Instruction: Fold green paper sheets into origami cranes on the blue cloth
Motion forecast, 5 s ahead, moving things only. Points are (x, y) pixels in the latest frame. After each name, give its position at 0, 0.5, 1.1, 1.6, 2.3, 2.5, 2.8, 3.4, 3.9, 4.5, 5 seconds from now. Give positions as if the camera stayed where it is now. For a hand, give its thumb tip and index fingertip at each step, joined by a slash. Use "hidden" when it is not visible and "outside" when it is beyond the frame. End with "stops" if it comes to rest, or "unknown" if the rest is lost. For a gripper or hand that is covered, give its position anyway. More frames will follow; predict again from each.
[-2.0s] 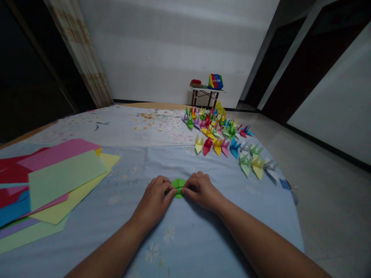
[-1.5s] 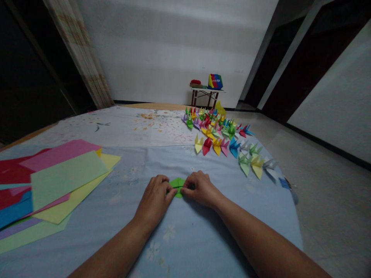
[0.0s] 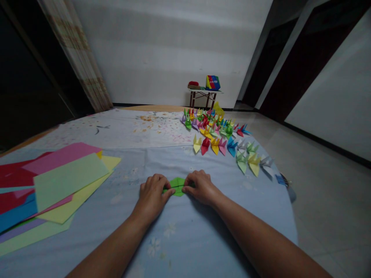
left hand: (173, 190)/(170, 189) (172, 190)/(171, 189) (179, 197)/(176, 200) (170, 187)/(174, 184) (179, 194)/(181, 191) (180, 192)/(182, 191) (180, 192)/(183, 190) (181, 193)/(184, 190) (180, 191)/(181, 191) (179, 187)/(177, 189) (178, 187)/(176, 188)
right hand: (184, 189)/(186, 187) (193, 179)/(193, 180) (187, 191)/(184, 184) (179, 213)/(182, 192) (185, 196)/(184, 189) (183, 193)/(183, 189) (184, 193)/(183, 190) (184, 189)/(183, 189) (188, 188)/(188, 189) (188, 187)/(189, 189) (184, 186)/(189, 185)

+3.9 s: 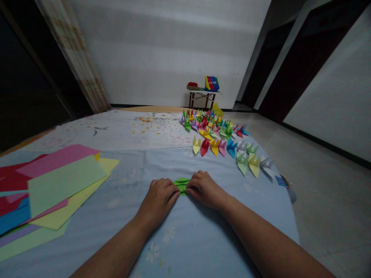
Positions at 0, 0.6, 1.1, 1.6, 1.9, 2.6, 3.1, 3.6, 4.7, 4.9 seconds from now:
left hand: (179, 194)/(181, 194) (178, 190)/(176, 192) (177, 190)/(175, 191) (174, 190)/(176, 189) (173, 190)/(176, 188) (174, 190)/(179, 186) (176, 185)/(175, 178) (176, 190)/(180, 188) (181, 198)/(184, 196) (181, 197)/(182, 197)
right hand: (188, 191)/(188, 191) (188, 190)/(189, 192) (183, 189)/(188, 187) (191, 187)/(189, 187) (191, 187)/(189, 187) (190, 181)/(190, 176) (190, 190)/(189, 181) (191, 184)/(189, 183) (190, 195)/(187, 196) (190, 193)/(188, 193)

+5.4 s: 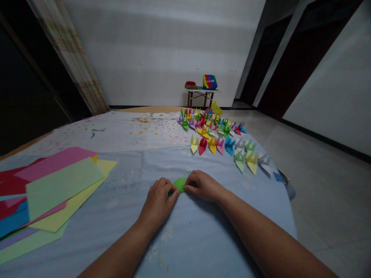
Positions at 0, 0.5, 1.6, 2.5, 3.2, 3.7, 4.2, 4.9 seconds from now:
left hand: (179, 192)/(177, 195) (178, 190)/(176, 196) (176, 192)/(176, 192) (170, 196)/(178, 194) (178, 191)/(177, 184) (173, 192)/(182, 182) (180, 201)/(180, 198) (178, 192)/(176, 196)
right hand: (187, 188)/(187, 188) (186, 189)/(187, 189) (189, 186)/(194, 184) (190, 188)/(189, 180) (182, 196)/(180, 181) (190, 192)/(180, 185) (186, 197)/(181, 193) (184, 189)/(185, 191)

